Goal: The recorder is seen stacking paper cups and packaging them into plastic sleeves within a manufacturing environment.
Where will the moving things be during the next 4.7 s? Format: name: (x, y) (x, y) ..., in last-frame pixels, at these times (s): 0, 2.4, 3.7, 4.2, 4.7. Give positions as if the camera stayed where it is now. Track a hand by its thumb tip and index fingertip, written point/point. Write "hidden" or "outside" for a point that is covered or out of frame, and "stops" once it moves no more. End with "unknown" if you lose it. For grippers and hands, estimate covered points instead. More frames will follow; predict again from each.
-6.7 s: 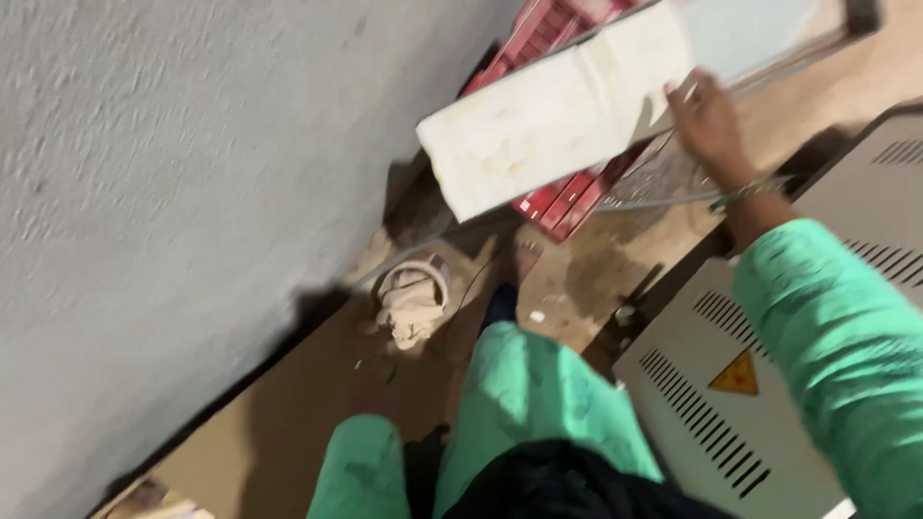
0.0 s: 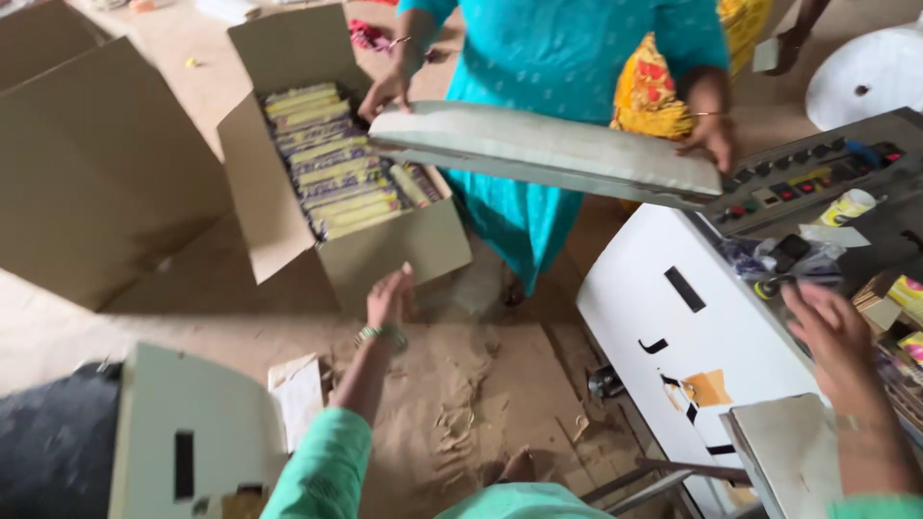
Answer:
long curved white paper stack on tray: (545, 147) outside hidden hidden hidden

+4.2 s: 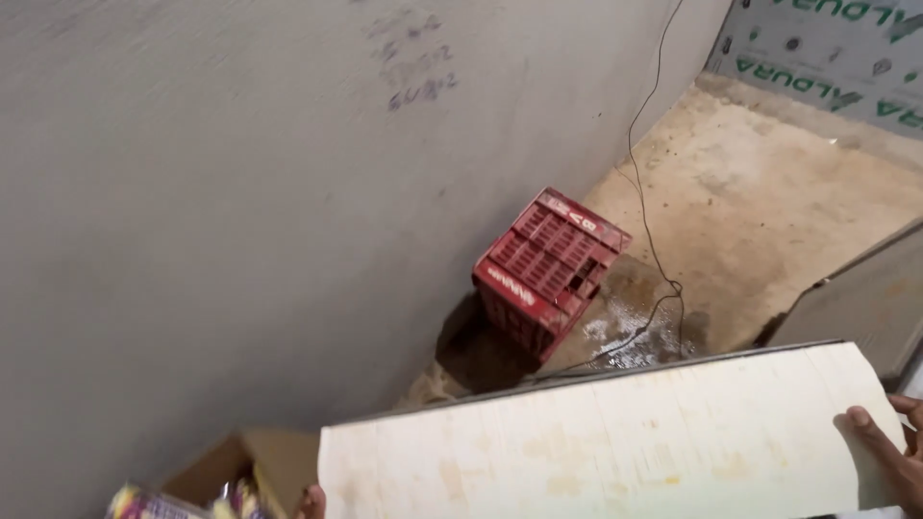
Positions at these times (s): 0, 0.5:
long curved white paper stack on tray: (606, 450) (564, 252)
right hand: (849, 408)/(888, 403) (687, 194)/(704, 209)

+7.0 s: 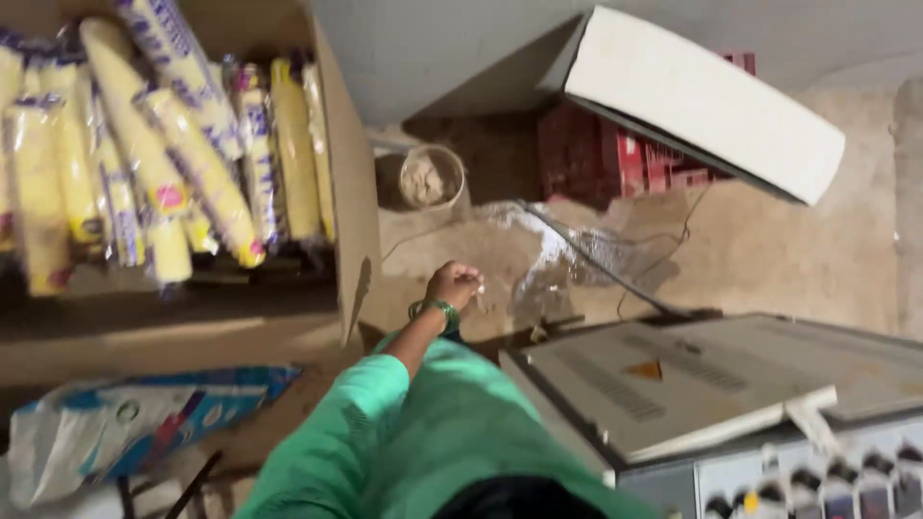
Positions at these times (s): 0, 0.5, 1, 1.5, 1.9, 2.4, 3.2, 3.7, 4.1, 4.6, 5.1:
beige cloth: (423, 179) (423, 179) (443, 166) (457, 182) (475, 203) (459, 180) (456, 182) (462, 186) (502, 221) (673, 139) (877, 201)
left hand: (480, 276)/(476, 270) (451, 235)/(451, 219) (463, 189)/(439, 160) (450, 208)/(434, 195) (466, 216)/(464, 193) (425, 174)/(446, 177) (428, 185)/(440, 186) (431, 190)/(443, 191) (457, 216)/(477, 216) (623, 164)/(614, 157) (608, 182)/(605, 168)
right hand: (815, 494)/(775, 453) (528, 313)/(518, 293) (520, 278)/(516, 271) (476, 182)/(470, 179) (470, 178)/(455, 183) (471, 183)/(464, 178) (450, 188)/(460, 171) (455, 191)/(461, 180) (500, 225)/(498, 214) (653, 163)/(664, 147) (877, 223)/(883, 226)

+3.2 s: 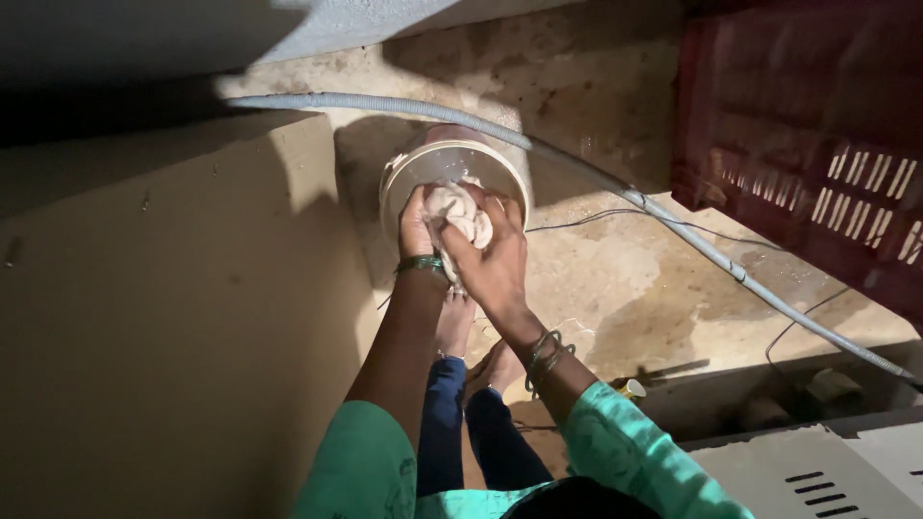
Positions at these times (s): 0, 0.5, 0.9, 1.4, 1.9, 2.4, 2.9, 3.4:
beige cloth: (457, 219) (472, 219) (543, 330) outside outside outside outside outside
left hand: (426, 181)/(446, 181) (432, 190)/(453, 188) (464, 268)/(503, 258) (826, 174)/(791, 143) (773, 201)/(771, 170) (759, 201)/(741, 172) (598, 234)/(590, 215) (647, 244)/(642, 227)
right hand: (447, 228)/(468, 187) (461, 222)/(473, 195) (540, 312)/(539, 275) outside outside outside outside outside

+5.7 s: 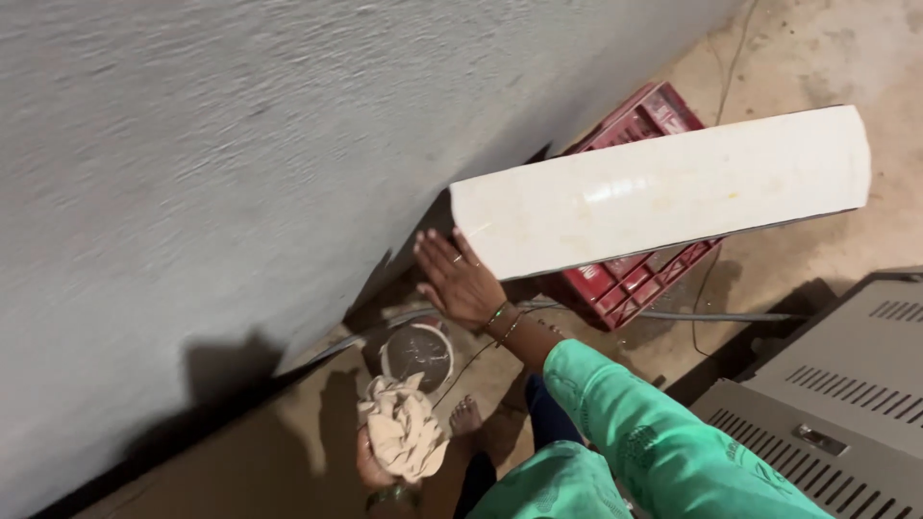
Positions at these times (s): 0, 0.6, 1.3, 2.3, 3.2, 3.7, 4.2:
beige cloth: hidden (361, 382) (401, 412) (392, 406) (692, 391) (682, 305) (782, 298)
right hand: (426, 280)/(431, 236) (379, 365)/(386, 365) (420, 347)/(391, 358) (402, 355)/(402, 357) outside/(898, 243) outside outside

